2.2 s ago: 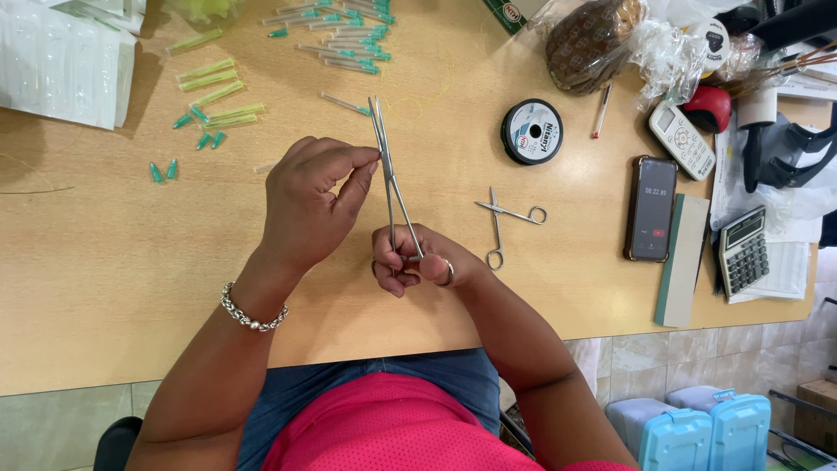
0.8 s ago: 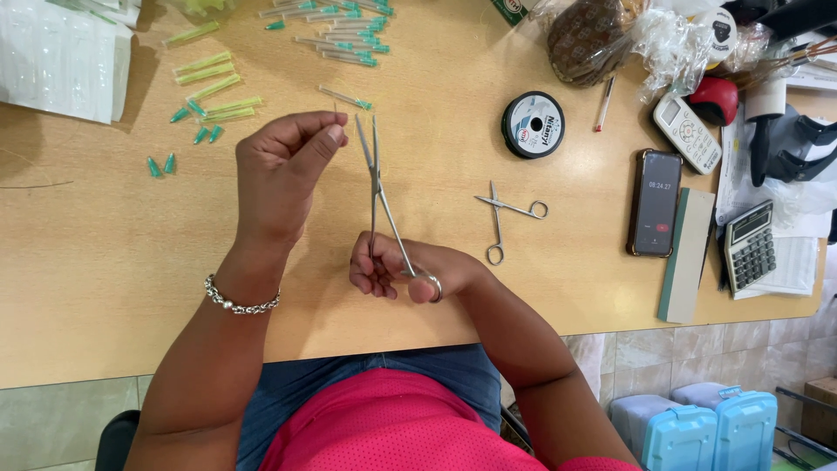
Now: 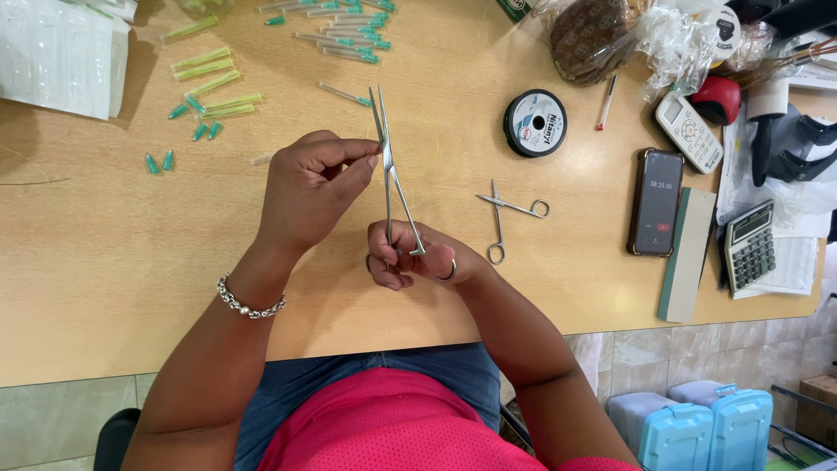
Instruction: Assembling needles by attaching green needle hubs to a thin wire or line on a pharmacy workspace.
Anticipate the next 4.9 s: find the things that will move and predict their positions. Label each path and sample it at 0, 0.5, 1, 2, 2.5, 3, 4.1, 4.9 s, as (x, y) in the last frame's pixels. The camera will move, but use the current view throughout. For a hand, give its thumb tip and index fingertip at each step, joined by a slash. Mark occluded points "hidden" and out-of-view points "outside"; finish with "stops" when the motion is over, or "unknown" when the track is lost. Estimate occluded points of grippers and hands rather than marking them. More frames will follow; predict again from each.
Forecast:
long steel forceps: (392, 177) (387, 168) (390, 172) (386, 169) (410, 183) (404, 259) stops
thin needle with yellow thread: (382, 141) (373, 136) (380, 138) (374, 138) (362, 130) (341, 112) (406, 181) (391, 180)
left hand: (370, 163)/(378, 148) (363, 158)/(372, 143) (367, 161)/(376, 144) (366, 159)/(371, 144) (351, 145)/(356, 129) (339, 132)/(336, 111) (395, 197)/(395, 186) (367, 184)/(379, 175)
right hand: (463, 255)/(389, 259) (447, 252)/(405, 262) (463, 247)/(397, 262) (446, 244)/(405, 264) (395, 272)/(395, 258) (452, 304)/(451, 269) (417, 165)/(411, 172) (405, 176)/(403, 169)

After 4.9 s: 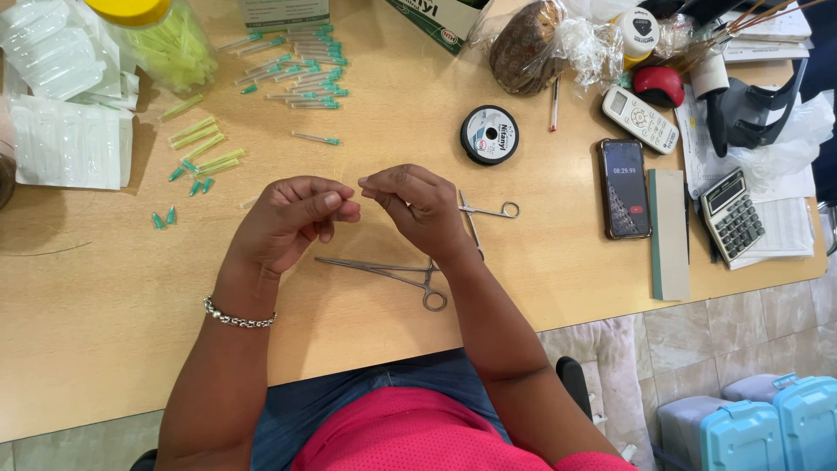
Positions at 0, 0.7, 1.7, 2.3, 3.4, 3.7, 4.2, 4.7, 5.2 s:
thin needle with yellow thread: (356, 194) (353, 189) (340, 172) (350, 177) (324, 162) (373, 201) (353, 174) (355, 194) (353, 177)
left hand: (337, 202)/(348, 194) (334, 198)/(343, 185) (342, 186)/(342, 159) (348, 187)/(350, 161) (335, 181)/(334, 151) (370, 216)/(378, 198) (353, 189)/(359, 168) (357, 211)/(364, 197) (356, 191)/(359, 177)
right hand: (364, 188)/(360, 181) (364, 182)/(364, 172) (358, 202)/(353, 201) (366, 194)/(358, 196) (359, 198)/(352, 199) (384, 174)/(377, 176) (366, 192)/(364, 191) (376, 177)/(374, 180) (374, 179)/(368, 182)

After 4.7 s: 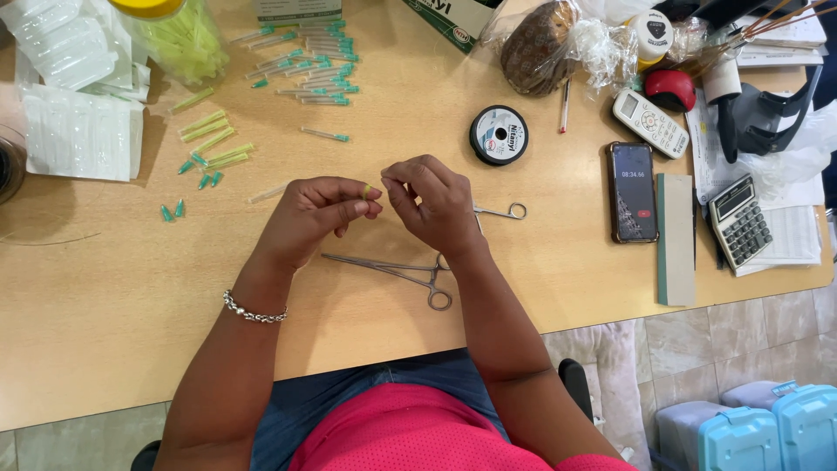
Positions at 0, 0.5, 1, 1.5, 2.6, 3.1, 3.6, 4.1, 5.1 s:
thin needle with yellow thread: (366, 192) (365, 175) (360, 173) (371, 192) (376, 217) (375, 214) (375, 216) (375, 216) (369, 208)
left hand: (367, 209)/(375, 196) (367, 189)/(371, 176) (366, 185)/(367, 171) (379, 211)/(378, 199) (378, 241)/(379, 227) (379, 237)/(378, 221) (379, 237)/(378, 224) (376, 235)/(373, 192) (368, 216)/(363, 186)
right hand: (388, 176)/(386, 178) (386, 178)/(380, 181) (379, 185)/(375, 191) (383, 191)/(382, 175) (383, 224)/(396, 197) (382, 220)/(396, 196) (382, 222)/(395, 198) (384, 222)/(387, 194) (370, 202)/(372, 203)

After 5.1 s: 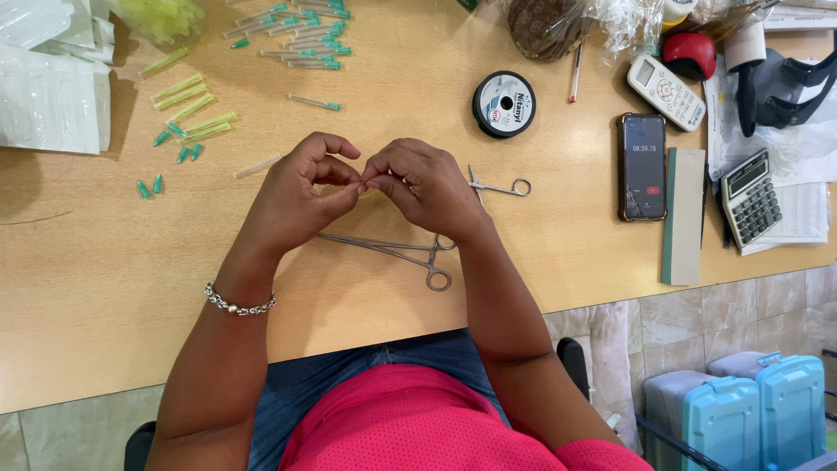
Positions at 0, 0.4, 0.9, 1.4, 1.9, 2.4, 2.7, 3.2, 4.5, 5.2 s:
thin needle with yellow thread: (364, 183) (365, 176) (364, 167) (360, 163) (362, 168) (362, 167) (352, 164) (354, 163) (355, 172) (374, 151)
left hand: (363, 193)/(357, 159) (361, 183)/(356, 154) (356, 167)/(359, 169) (353, 162)/(352, 165) (362, 178)/(367, 167) (359, 171)/(357, 174) (351, 164)/(351, 170) (352, 159)/(357, 164) (352, 166)/(357, 170) (239, 419)/(248, 433)
right hand: (365, 178)/(366, 178) (369, 168)/(371, 172) (371, 163)/(372, 165) (360, 174)/(365, 139) (372, 157)/(370, 160) (368, 159)/(368, 162) (354, 173)/(357, 143) (342, 179)/(353, 178) (355, 176)/(345, 159) (381, 146)/(378, 144)

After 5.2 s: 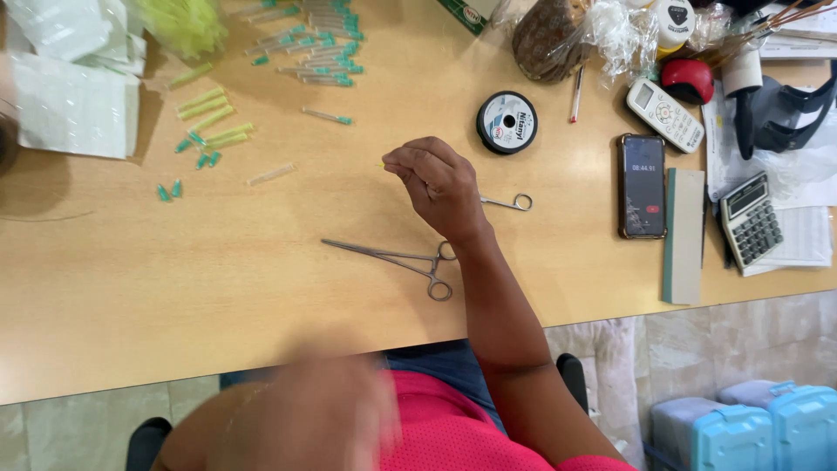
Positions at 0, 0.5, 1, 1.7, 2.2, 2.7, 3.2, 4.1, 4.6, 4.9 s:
thin needle with yellow thread: (383, 166) (378, 162) (380, 162) (374, 159) (369, 166) (367, 170) (369, 171) (357, 165) (364, 174) (361, 176)
left hand: (248, 412)/(254, 428) (390, 344)/(413, 331) (332, 194)/(317, 162) (355, 164)/(363, 158) (356, 167)/(363, 161) (358, 171)/(363, 164) (358, 170)/(365, 167) (346, 168)/(354, 161) (357, 179)/(357, 172) (354, 180)/(351, 171)
right hand: (391, 161)/(387, 159) (389, 157)/(386, 158) (390, 156)/(388, 158) (391, 154)/(389, 156) (383, 158)/(379, 159) (376, 165)/(371, 163) (364, 186)/(368, 148) (396, 161)/(389, 148) (376, 177)/(375, 174) (375, 181)/(372, 180)

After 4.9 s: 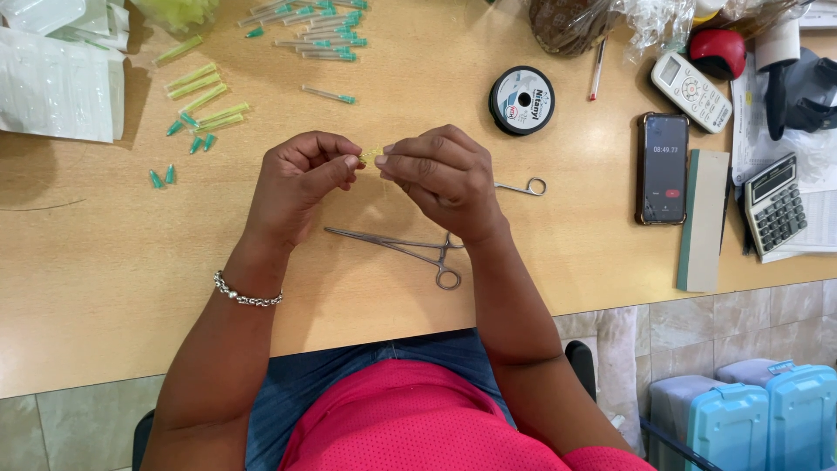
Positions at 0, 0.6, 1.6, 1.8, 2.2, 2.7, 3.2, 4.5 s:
thin needle with yellow thread: (366, 160) (365, 160) (364, 162) (365, 162) (372, 164) (363, 188) stops
left hand: (359, 163)/(355, 153) (354, 165)/(352, 156) (367, 168)/(361, 152) (368, 169)/(362, 152) (369, 172)/(368, 160) (365, 191)/(362, 157) (358, 198)/(364, 148) (357, 195)/(361, 141)
right hand: (382, 166)/(379, 165) (377, 175)/(374, 175) (392, 157)/(391, 164) (388, 156)/(387, 164) (378, 165)/(378, 168) (360, 195)/(360, 172) (364, 209)/(363, 173) (367, 205)/(363, 168)

